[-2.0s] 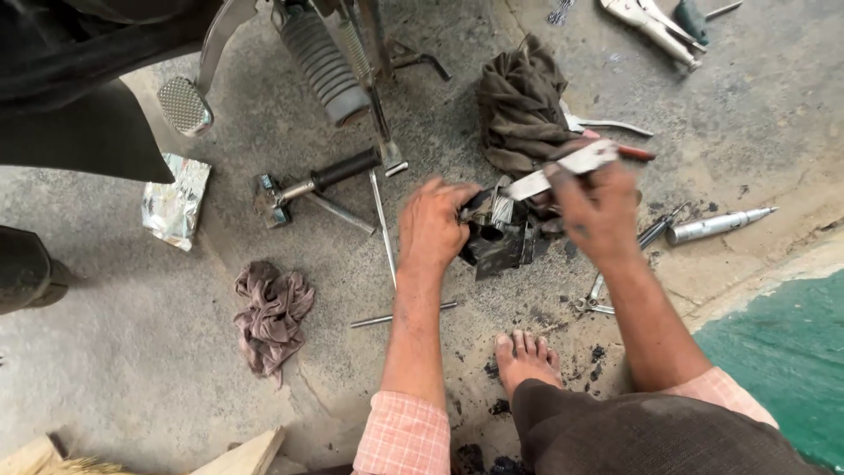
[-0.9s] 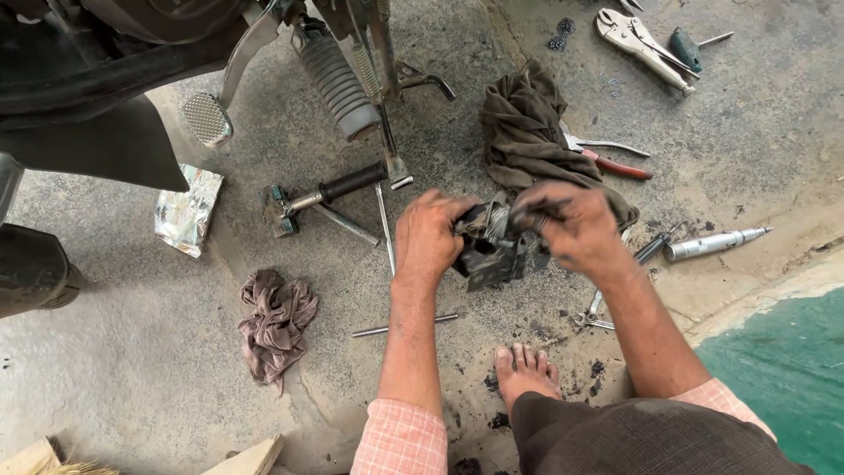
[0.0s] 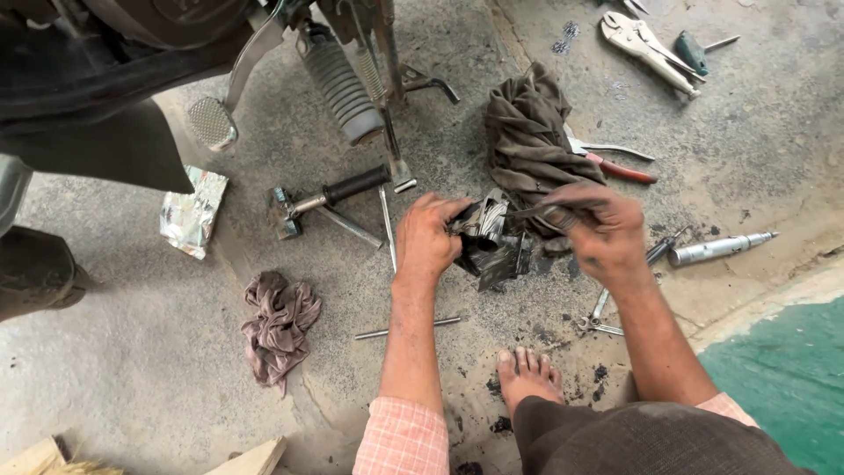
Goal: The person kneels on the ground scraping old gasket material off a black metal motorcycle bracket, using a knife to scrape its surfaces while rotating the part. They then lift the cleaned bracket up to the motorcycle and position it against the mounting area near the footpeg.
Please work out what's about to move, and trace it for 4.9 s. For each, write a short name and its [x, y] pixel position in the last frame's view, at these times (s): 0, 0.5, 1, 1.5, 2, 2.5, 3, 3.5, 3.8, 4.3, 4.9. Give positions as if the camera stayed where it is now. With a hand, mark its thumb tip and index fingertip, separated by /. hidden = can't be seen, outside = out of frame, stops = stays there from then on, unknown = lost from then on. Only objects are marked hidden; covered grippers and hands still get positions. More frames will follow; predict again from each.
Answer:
black metal bracket (sprocket cover): [491, 241] [486, 225] [462, 221] [454, 223] [451, 229] [454, 230] [450, 227] [449, 224] [449, 224] [444, 241] [444, 241]
flat steel knife blade: [541, 210] [606, 200] [591, 227] [551, 273] [563, 202] [562, 251] [590, 247] [588, 285] [614, 283] [574, 231] [573, 263]
left hand: [481, 234]/[468, 200] [462, 221]/[454, 194] [441, 227]/[419, 203] [437, 221]/[420, 216] [437, 227]/[419, 219] [434, 225]/[414, 219] [431, 225]/[410, 218] [430, 225]/[404, 218] [439, 229]/[404, 231] [487, 220]/[441, 186] [393, 319]/[392, 251]
right hand: [553, 212]/[551, 199] [597, 200]/[598, 188] [600, 220]/[605, 206] [556, 292]/[562, 274] [576, 232]/[574, 213] [567, 294]/[565, 271] [600, 275]/[600, 261] [598, 308]/[599, 301] [621, 318]/[624, 304] [578, 257]/[583, 247] [572, 301]/[576, 286]

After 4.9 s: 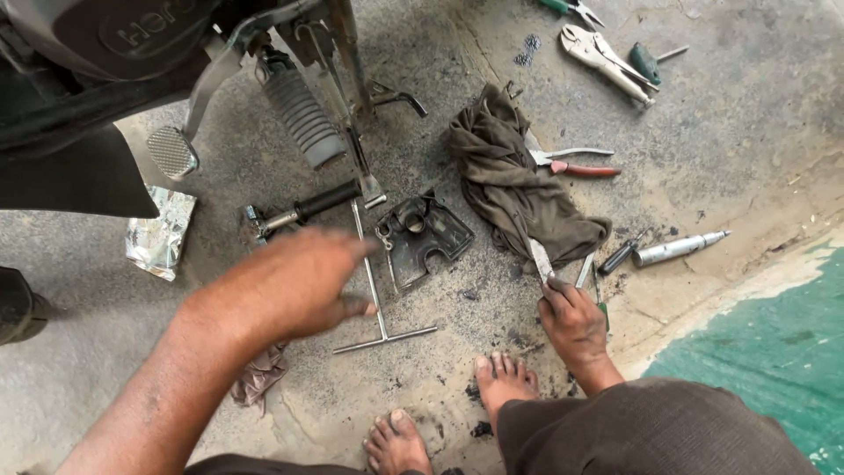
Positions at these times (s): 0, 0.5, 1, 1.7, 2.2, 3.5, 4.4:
flat steel knife blade: [542, 261] [563, 320] [715, 104] [486, 88] [462, 67] hidden [566, 225]
large dark olive rag: [514, 182] [514, 182] [514, 182] [514, 182] [514, 182] [526, 186] [447, 189]
left hand: [367, 326]/[364, 260] [364, 282]/[367, 209] [278, 280]/[251, 195] [188, 168]/[154, 164] [162, 159]/[95, 151] [180, 184]/[169, 156] [109, 189]/[103, 165]
right hand: [544, 298]/[546, 284] [563, 330]/[563, 321] [761, 130]/[786, 97] [476, 82]/[458, 57] [452, 55]/[432, 77] [596, 116]/[584, 103] [526, 166]/[496, 135]

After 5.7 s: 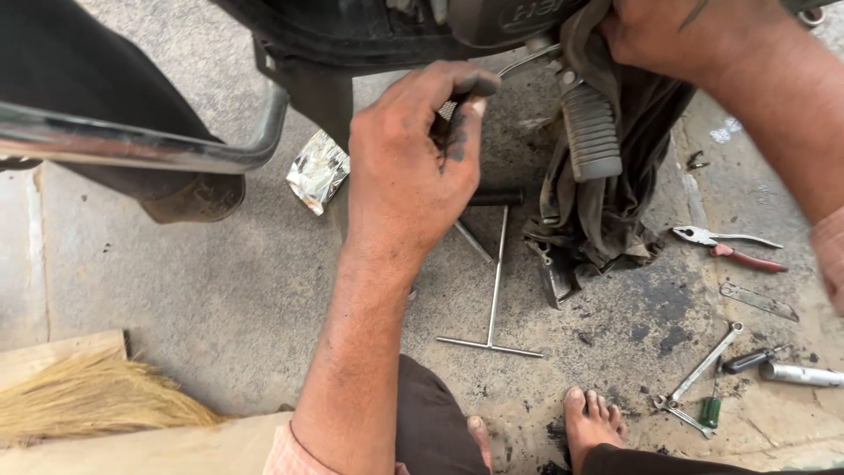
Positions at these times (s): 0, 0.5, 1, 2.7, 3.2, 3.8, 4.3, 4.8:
large dark olive rag: hidden [623, 157] [625, 164] hidden hidden [623, 126] [726, 120] [792, 142]
left hand: [474, 100]/[490, 80] [467, 103]/[478, 81] [458, 104]/[465, 84] [454, 57]/[461, 35] [454, 85]/[464, 68] [424, 86]/[427, 68] [516, 243]/[497, 199] [511, 239]/[488, 202]

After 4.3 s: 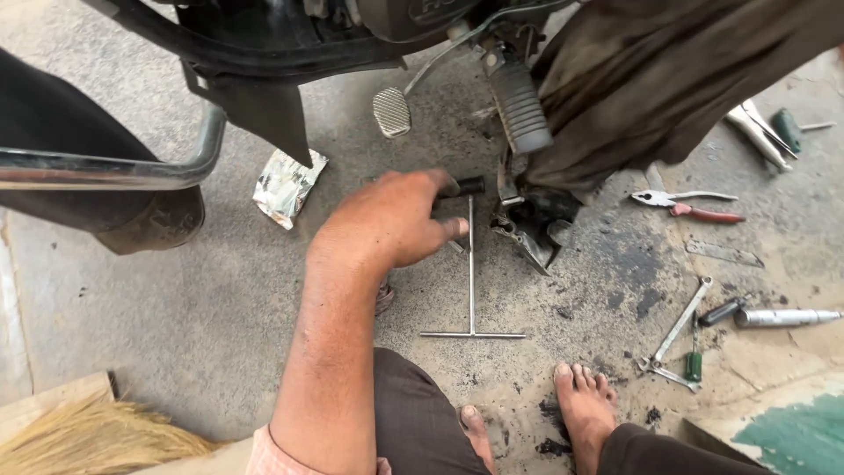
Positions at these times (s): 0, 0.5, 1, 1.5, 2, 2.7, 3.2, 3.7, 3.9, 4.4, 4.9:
large dark olive rag: [666, 86] [716, 95] [678, 213] [708, 181] [681, 106] outside outside outside outside outside outside
left hand: [464, 227]/[444, 189] [460, 225]/[438, 194] [471, 212]/[454, 198] [440, 157]/[413, 104] [445, 181]/[393, 76] [433, 182]/[389, 76] [433, 181]/[391, 76] [439, 178]/[392, 76] [436, 177]/[394, 77] [440, 175]/[400, 76] [441, 175]/[402, 77]
right hand: [555, 382]/[562, 363] [688, 186]/[696, 176] [757, 221]/[730, 181] [742, 192]/[752, 181] [670, 90]/[687, 92] [519, 2]/outside outside outside outside outside outside

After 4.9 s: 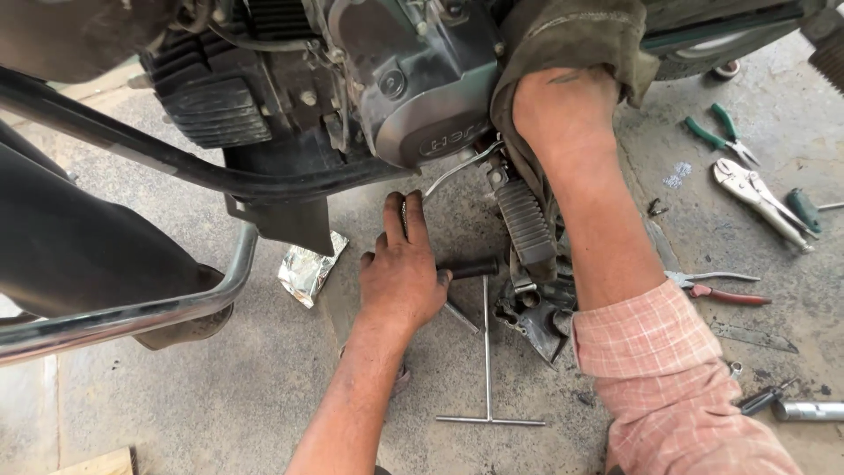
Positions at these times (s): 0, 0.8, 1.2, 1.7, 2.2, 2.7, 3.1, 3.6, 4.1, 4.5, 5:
large dark olive rag: [567, 42] [552, 51] [565, 80] [551, 75] [534, 99] [605, 131] [556, 62] [574, 90] [575, 60] [580, 86] [727, 170]
left hand: [445, 277]/[406, 192] [446, 280]/[408, 194] [442, 278]/[404, 194] [449, 279]/[413, 195] [444, 277]/[411, 194] [444, 280]/[408, 197] [447, 277]/[407, 195] [445, 278]/[409, 197] [444, 275]/[411, 191] [440, 277]/[411, 196] [426, 225]/[400, 209]
right hand: [535, 96]/[545, 103] [517, 102]/[518, 90] [570, 65]/[572, 59] [524, 105]/[520, 98] [559, 59]/[591, 31] [547, 150]/[555, 120] [513, 101]/[515, 74] [546, 87]/[560, 61] [544, 82]/[553, 32] [566, 79]/[546, 45] [579, 95]/[585, 95]

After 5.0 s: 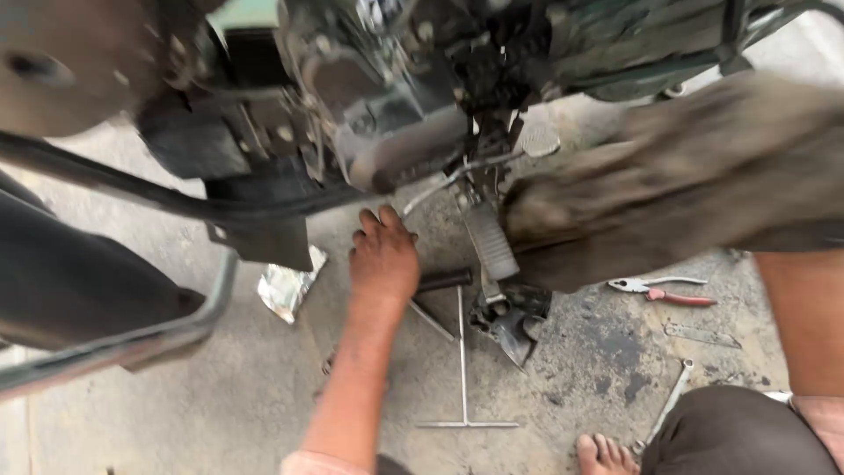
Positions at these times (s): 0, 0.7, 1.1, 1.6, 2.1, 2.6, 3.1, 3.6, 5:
large dark olive rag: [673, 178] [613, 302] [616, 311] [611, 313] [608, 313] [610, 304] [603, 299] [603, 299] [596, 290]
left hand: [410, 236]/[385, 222] [399, 225]/[370, 203] [394, 219]/[366, 213] [384, 219]/[370, 212] [385, 223]/[375, 219] [391, 223]/[377, 213] [397, 226]/[379, 213] [397, 224]/[378, 215] [389, 229]/[376, 215]
right hand: [544, 115]/[549, 114] [597, 335]/[585, 320] [589, 351]/[584, 330] [587, 311]/[588, 299] [607, 286]/[591, 286] [588, 323]/[575, 307] [527, 336]/[538, 313] [518, 335]/[523, 313] [500, 272]/[503, 270]

